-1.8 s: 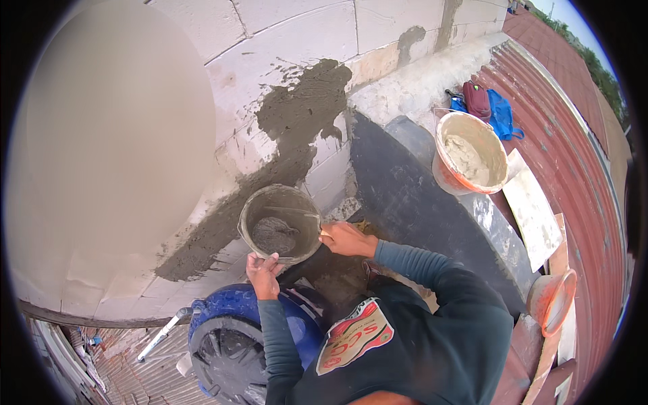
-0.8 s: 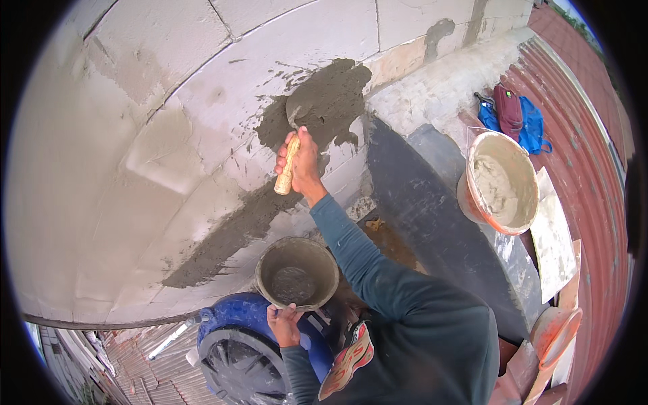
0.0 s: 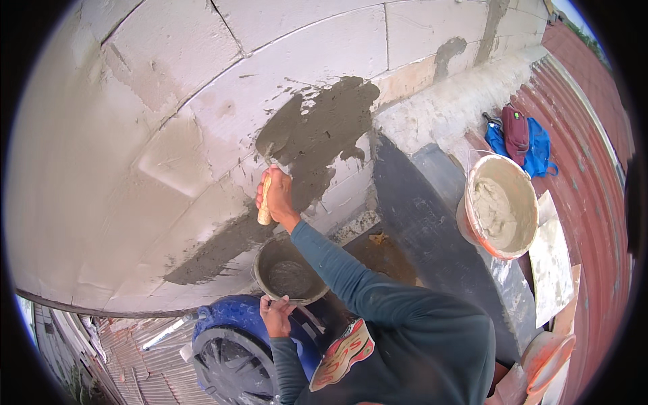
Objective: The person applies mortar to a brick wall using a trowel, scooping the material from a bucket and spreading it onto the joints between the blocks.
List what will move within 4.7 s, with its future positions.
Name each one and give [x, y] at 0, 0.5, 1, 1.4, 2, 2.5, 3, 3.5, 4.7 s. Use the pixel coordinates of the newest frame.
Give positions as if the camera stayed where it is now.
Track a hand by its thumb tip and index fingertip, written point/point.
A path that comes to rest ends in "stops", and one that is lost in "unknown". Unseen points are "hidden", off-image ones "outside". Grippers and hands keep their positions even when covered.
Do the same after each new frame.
mortar-coated white bucket: [290, 271] [289, 271] [285, 275] [270, 272] [258, 264] [262, 268] [262, 269] [265, 271] [188, 392]
wooden-handled trowel: [270, 164] [326, 255] [317, 272] [300, 257] [289, 263] [263, 243] [281, 257] [299, 267] [215, 311]
left hand: [284, 299]/[274, 296] [292, 298]/[281, 293] [294, 301]/[282, 296] [278, 308]/[259, 295] [266, 303]/[252, 296] [266, 307]/[252, 302] [269, 307]/[256, 301] [277, 314]/[260, 306] outside
right hand: [278, 165]/[269, 180] [338, 271]/[341, 263] [334, 284]/[333, 277] [306, 265]/[312, 261] [305, 273]/[307, 271] [288, 263]/[291, 262] [301, 271]/[303, 267] [302, 264]/[309, 268] [216, 302]/[226, 308]

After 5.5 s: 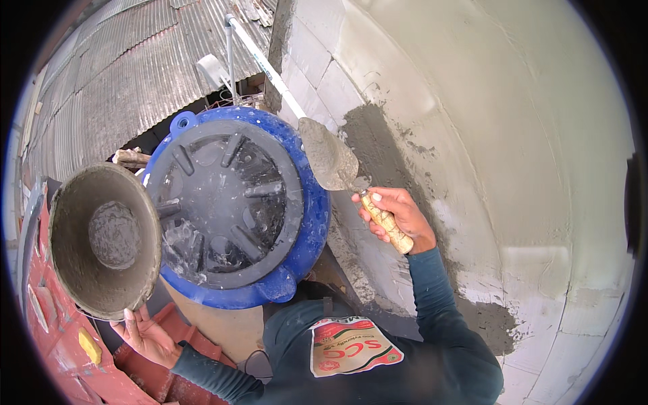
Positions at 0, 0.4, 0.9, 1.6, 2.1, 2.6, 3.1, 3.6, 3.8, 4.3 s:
mortar-coated white bucket: [105, 241] [116, 234] [125, 226] [124, 218] [127, 196] [165, 170] [269, 164] [163, 179] [144, 205] [140, 215]
wooden-handled trowel: [356, 188] [350, 185] [353, 183] [353, 183] [346, 173] [357, 158] [349, 214] [355, 211] [344, 238] [365, 259]
left hand: [126, 314]/[112, 306] [137, 310]/[119, 298] [132, 300]/[113, 288] [126, 291]/[106, 278] [126, 279]/[106, 268] [155, 260]/[130, 242] [258, 238]/[235, 221] [169, 263]/[146, 252] [145, 290]/[125, 282] [139, 300]/[120, 287]
right hand: [374, 197]/[357, 198] [372, 198]/[356, 200] [370, 197]/[359, 198] [365, 196]/[354, 199] [359, 182]/[346, 188] [370, 170]/[355, 172] [375, 230]/[355, 230] [373, 229]/[358, 227] [363, 252]/[351, 250] [373, 272]/[363, 270]

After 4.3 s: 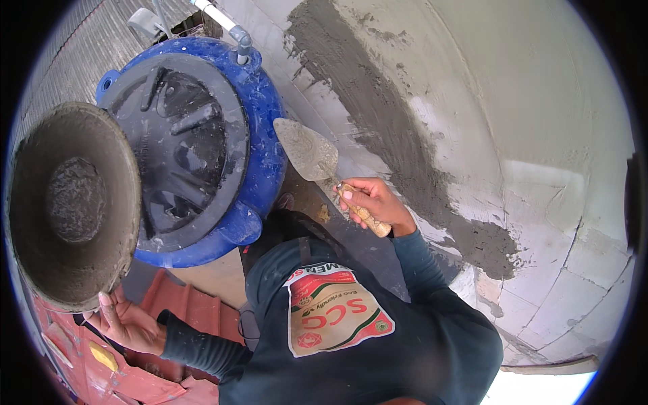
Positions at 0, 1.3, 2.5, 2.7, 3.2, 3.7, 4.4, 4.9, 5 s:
mortar-coated white bucket: [74, 206] [164, 246] [234, 216] [246, 208] [274, 215] [283, 214] [280, 210] stops
wooden-handled trowel: [333, 178] [346, 202] [351, 160] [363, 162] [383, 171] [368, 167] [374, 169] [371, 172] [355, 173]
left hand: [100, 299]/[82, 292] [201, 345]/[158, 336] [241, 319]/[197, 300] [250, 312]/[205, 289] [269, 303]/[233, 281] [275, 299]/[245, 278] [271, 296]/[241, 274] stops
right hand: [345, 193]/[334, 192] [356, 211]/[348, 212] [344, 178]/[349, 174] [355, 173]/[360, 173] [374, 186]/[377, 175] [359, 183]/[366, 172] [366, 185]/[375, 176] [365, 188]/[373, 177] [352, 187]/[359, 175]

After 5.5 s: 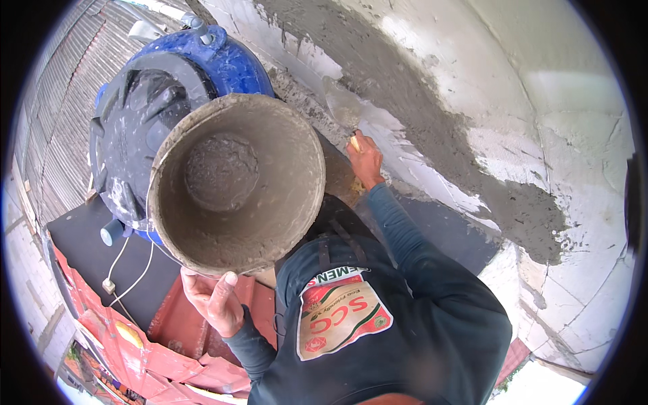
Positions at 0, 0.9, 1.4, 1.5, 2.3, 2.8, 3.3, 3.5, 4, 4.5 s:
mortar-coated white bucket: [236, 184] [210, 184] [188, 192] [189, 188] [182, 179] [177, 172] [177, 168] [176, 168] [175, 166] [179, 161]
wooden-handled trowel: [350, 127] [322, 80] [309, 69] [307, 65] [313, 54] [323, 50] [302, 61] [309, 53] [319, 60] [327, 73]
left hand: [232, 279]/[200, 253] [212, 289]/[174, 258] [193, 292]/[160, 264] [192, 289]/[159, 260] [177, 280]/[148, 249] [170, 276]/[145, 243] [169, 271]/[140, 238] [168, 271]/[139, 238] [167, 267]/[141, 240] [168, 265]/[142, 236]
right hand: [349, 145]/[357, 130] [319, 105]/[326, 87] [304, 90]/[316, 75] [302, 86]/[313, 71] [300, 65]/[313, 58] [315, 68]/[326, 61] [295, 75]/[306, 63] [297, 66]/[307, 62] [309, 74]/[317, 69] [316, 89]/[328, 78]

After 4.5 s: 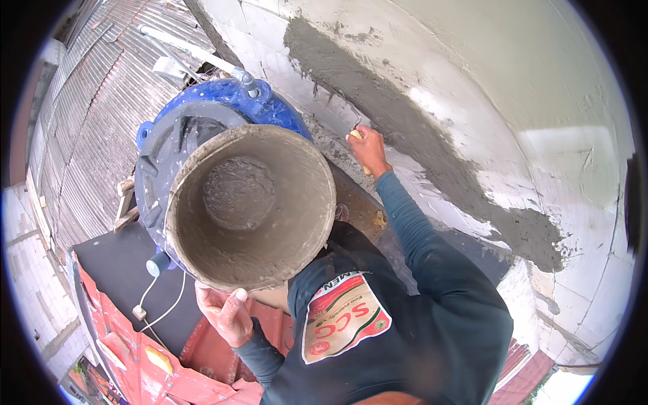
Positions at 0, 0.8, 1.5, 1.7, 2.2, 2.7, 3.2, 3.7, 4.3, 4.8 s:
mortar-coated white bucket: [250, 208] [262, 222] [289, 210] [287, 217] [291, 222] [357, 196] [371, 184] [365, 179] [353, 177] [141, 237]
wooden-handled trowel: [356, 125] [364, 131] [401, 162] [411, 170] [388, 160] [403, 183] [379, 179] [396, 180] [359, 209] [371, 204]
left hand: [242, 295]/[213, 270] [255, 309]/[224, 284] [271, 299]/[238, 267] [274, 304]/[239, 275] [281, 303]/[252, 282] [336, 256]/[321, 245] [341, 239]/[332, 228] [342, 236]/[332, 216] [317, 248]/[302, 237] [184, 308]/[162, 310]
right hand: [348, 139]/[357, 129] [355, 146]/[359, 144] [397, 177]/[401, 175] [404, 185]/[409, 183] [381, 171]/[386, 164] [411, 212]/[413, 191] [384, 213]/[388, 209] [391, 201]/[395, 200] [378, 202]/[364, 218] [390, 210]/[376, 218]

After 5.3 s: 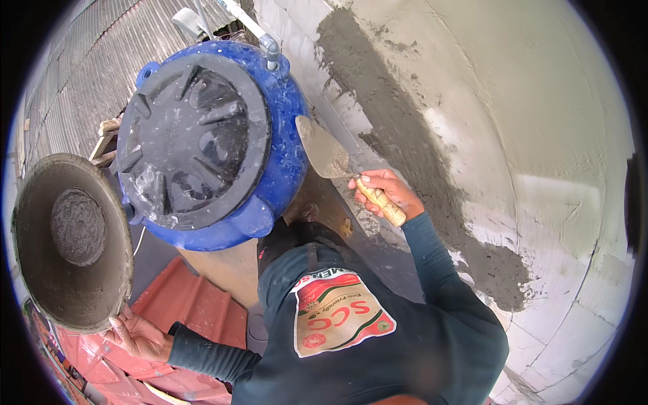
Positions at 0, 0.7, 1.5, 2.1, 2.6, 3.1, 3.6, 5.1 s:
mortar-coated white bucket: [73, 243] [78, 196] [132, 146] [337, 130] [345, 127] [346, 122] [344, 117] [322, 125]
wooden-handled trowel: [350, 174] [365, 142] [372, 129] [357, 133] [355, 154] [402, 155] [338, 201] [373, 168]
left hand: [109, 317]/[94, 311] [98, 289]/[81, 280] [128, 266]/[94, 245] [285, 199]/[273, 172] [288, 178]/[282, 152] [291, 186]/[278, 163] [281, 185]/[256, 169] [259, 165]/[248, 140]
right hand: [367, 178]/[355, 187] [361, 159]/[366, 157] [359, 145]/[365, 145] [343, 187]/[349, 180] [361, 182]/[363, 180] [393, 168]/[390, 176] [366, 195]/[342, 215] [374, 183]/[370, 185]

